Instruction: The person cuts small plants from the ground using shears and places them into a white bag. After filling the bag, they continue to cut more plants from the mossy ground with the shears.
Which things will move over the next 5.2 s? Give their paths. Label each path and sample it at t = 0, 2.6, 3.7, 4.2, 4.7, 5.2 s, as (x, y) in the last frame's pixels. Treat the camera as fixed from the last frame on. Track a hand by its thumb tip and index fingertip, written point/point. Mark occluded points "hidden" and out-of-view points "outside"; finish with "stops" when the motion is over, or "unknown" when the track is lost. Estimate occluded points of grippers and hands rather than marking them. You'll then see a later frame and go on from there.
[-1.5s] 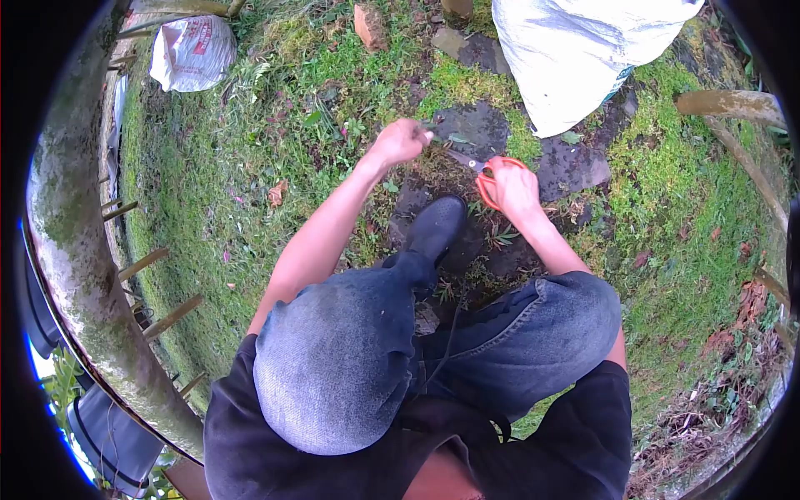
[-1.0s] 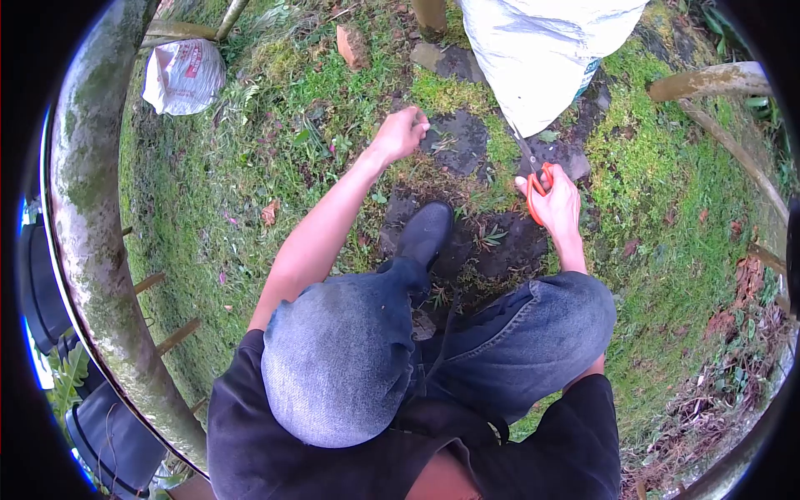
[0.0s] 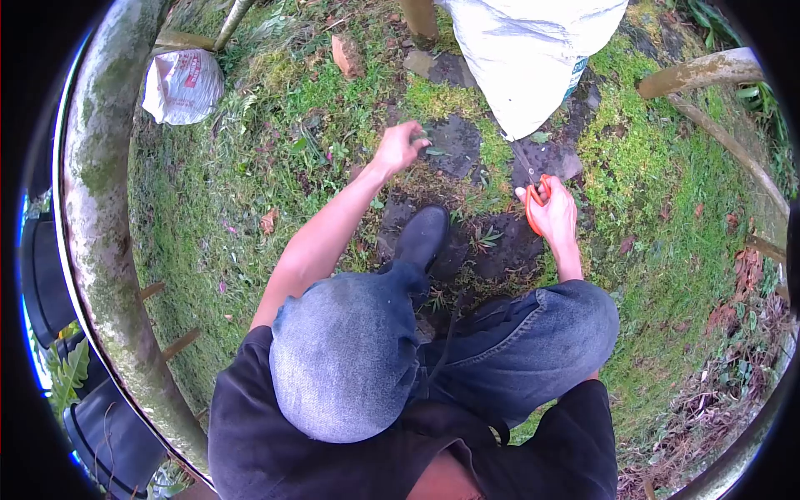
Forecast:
orange-handled shears: (532, 180) (553, 233) (520, 274) (526, 287) (502, 279) (502, 275)
left hand: (428, 143)/(421, 135) (558, 7)/outside (477, 237)/(484, 233) (477, 238)/(484, 235) (473, 240)/(476, 235) (473, 238)/(474, 232)
right hand: (518, 192)/(544, 187) (539, 239)/(561, 237) (517, 287)/(532, 274) (524, 297)/(538, 287) (500, 290)/(517, 275) (500, 285)/(513, 270)

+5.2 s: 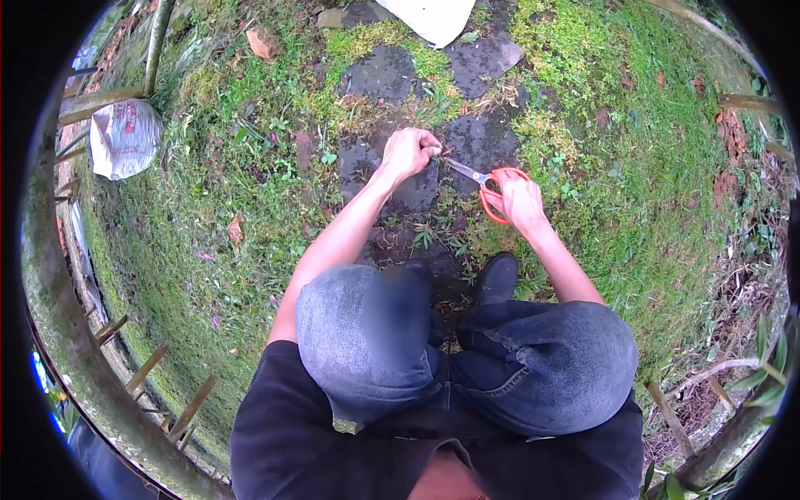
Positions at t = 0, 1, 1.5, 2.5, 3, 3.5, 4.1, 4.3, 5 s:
orange-handled shears: (486, 182) (487, 182) (483, 179) (508, 167) (500, 162) (483, 161) (482, 154) (483, 152) (468, 138)
small bunch of green plant clippings: (439, 152) (438, 151) (439, 151) (413, 108) (415, 118) (405, 121) (413, 126) (414, 124) hidden
left hand: (438, 151)/(438, 146) (440, 150)/(432, 144) (443, 152)/(435, 147) (420, 107)/(407, 106) (421, 125)/(416, 113) (411, 119)/(407, 115) (424, 136)/(421, 116) (422, 132)/(418, 118) (415, 133)/(408, 121)
right hand: (488, 193)/(496, 173) (487, 193)/(498, 173) (481, 188)/(493, 172) (492, 178)/(517, 173) (488, 175)/(511, 171) (476, 173)/(495, 159) (475, 168)/(495, 156) (477, 165)/(497, 154) (472, 151)/(483, 129)

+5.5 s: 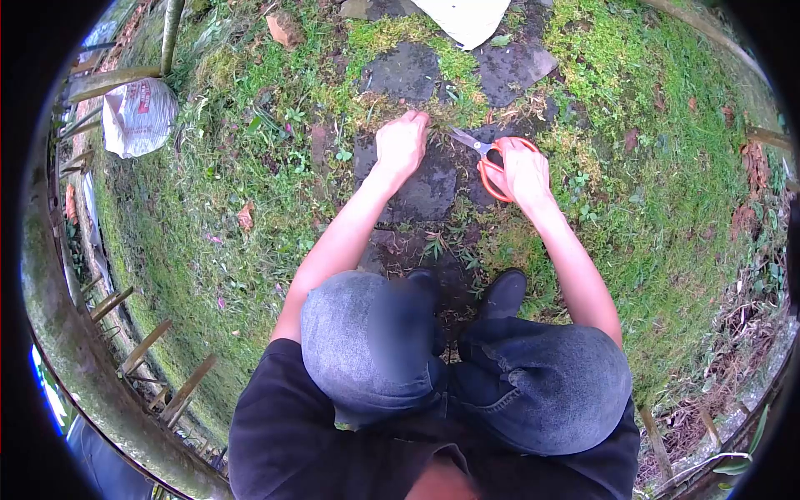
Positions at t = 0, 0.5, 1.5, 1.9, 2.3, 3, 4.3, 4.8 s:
orange-handled shears: (488, 152) (487, 153) (470, 154) (474, 151) (473, 152) (518, 166) (521, 165) (505, 144)
small bunch of green plant clippings: hidden hidden (432, 126) (434, 131) (424, 122) (442, 121) (448, 95) (450, 95)
left hand: (427, 132)/(424, 122) (427, 129)/(425, 120) (431, 125)/(425, 123) (431, 126)/(426, 125) (424, 119)/(420, 116) (448, 127)/(444, 115) (462, 103)/(445, 87) (462, 104)/(449, 94)
right hand: (485, 165)/(502, 146) (488, 166)/(504, 147) (471, 167)/(484, 150) (473, 160)/(485, 147) (474, 160)/(488, 154) (499, 180)/(530, 171) (503, 177)/(533, 174) (501, 156)/(522, 145)

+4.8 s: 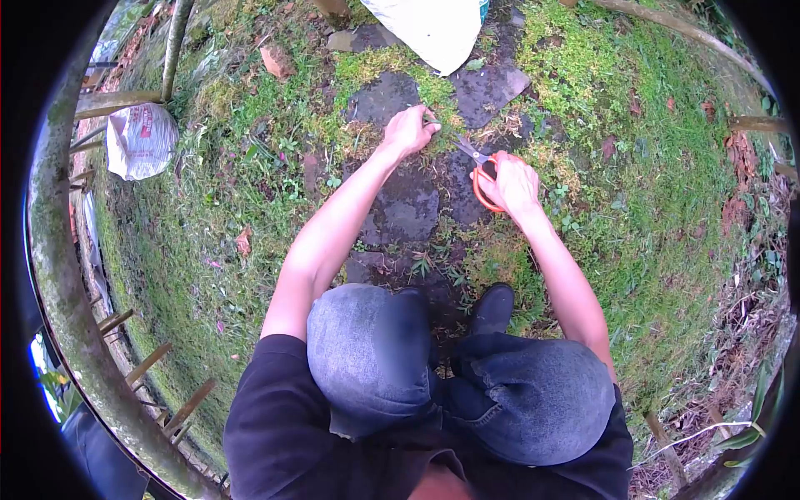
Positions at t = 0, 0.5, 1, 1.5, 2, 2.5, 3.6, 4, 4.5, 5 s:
orange-handled shears: (482, 162) (479, 159) (478, 156) (490, 155) (506, 171) (518, 157) (528, 178) (556, 207) (606, 256) (613, 311)
small bunch of green plant clippings: (430, 120) (430, 123) (430, 122) (417, 92) (401, 111) outside hidden hidden hidden hidden
left hand: (441, 128)/(429, 119) (441, 132)/(428, 127) (443, 128)/(428, 129) (434, 92)/(425, 95) (414, 114)/(416, 119) outside outside unknown
right hand: (479, 174)/(499, 163) (478, 172)/(494, 157) (482, 165)/(492, 154) (480, 164)/(502, 161) (488, 182)/(519, 182) (501, 172)/(530, 167) (513, 185)/(538, 195) (541, 210)/(563, 223) (598, 247)/(600, 270) (604, 306)/(602, 311)

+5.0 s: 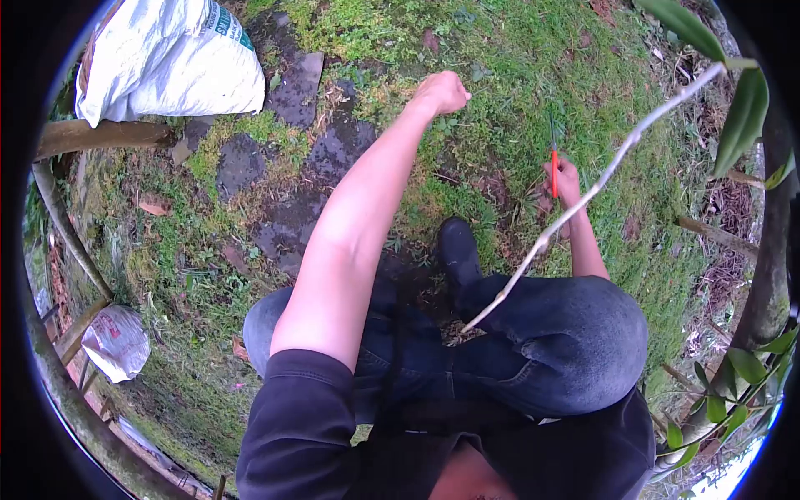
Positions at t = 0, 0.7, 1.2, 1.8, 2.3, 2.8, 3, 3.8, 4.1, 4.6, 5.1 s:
orange-handled shears: (554, 160) (576, 213) (552, 233) (546, 247) (537, 232) (558, 247) (557, 245) (549, 240) (536, 239) (530, 233) (531, 231)
left hand: (471, 100)/(459, 101) (526, 226)/(545, 202) (508, 209)/(527, 198) (528, 205)/(522, 205) (521, 190)/(519, 189) (524, 212)/(531, 209) (521, 214)/(529, 213) (523, 195)/(525, 196) (524, 193)/(525, 193) (526, 195)/(525, 193) (520, 199)/(523, 199)
right hand: (541, 162)/(546, 168) (564, 208)/(568, 214) (542, 240)/(569, 228) (539, 254)/(554, 251) (533, 241)/(548, 235) (549, 246)/(557, 257) (547, 243)/(556, 256) (540, 242)/(552, 251) (527, 245)/(544, 245) (523, 240)/(538, 236) (526, 239)/(539, 233)

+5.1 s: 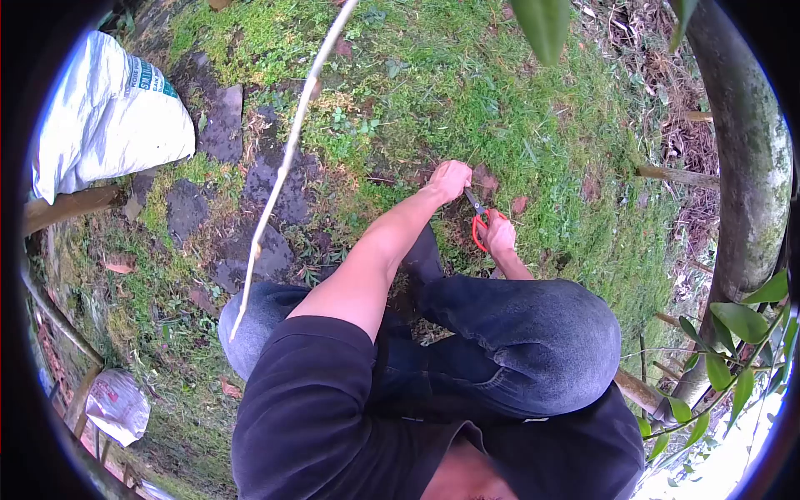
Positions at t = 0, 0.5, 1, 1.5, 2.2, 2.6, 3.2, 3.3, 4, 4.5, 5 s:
orange-handled shears: (480, 214) (484, 208) (499, 198) (459, 136) (371, 126) (339, 107) (435, 76) (444, 79) (439, 86) (402, 91) (377, 95)
large white sack with teal print: (110, 120) (110, 120) (110, 120) (110, 120) (110, 120) (110, 120) (107, 118) (105, 121) (98, 179) (93, 184) (93, 184)
small tuft of grassy weeds: (471, 176) (484, 173) (458, 142) (354, 36) hidden hidden hidden hidden hidden hidden hidden
left hand: (461, 184)/(465, 183) (477, 173)/(480, 173) (460, 139)/(457, 141) (354, 35)/(356, 37) unknown
right hand: (476, 223)/(489, 214) (477, 214)/(492, 215) (486, 195)/(505, 206) (443, 129)/(461, 144) (349, 127)/(376, 127) (323, 116)/(350, 111) (421, 79)/(432, 81) (430, 81)/(442, 85) (425, 89)/(436, 91) (385, 99)/(414, 98) (364, 110)/(392, 97)

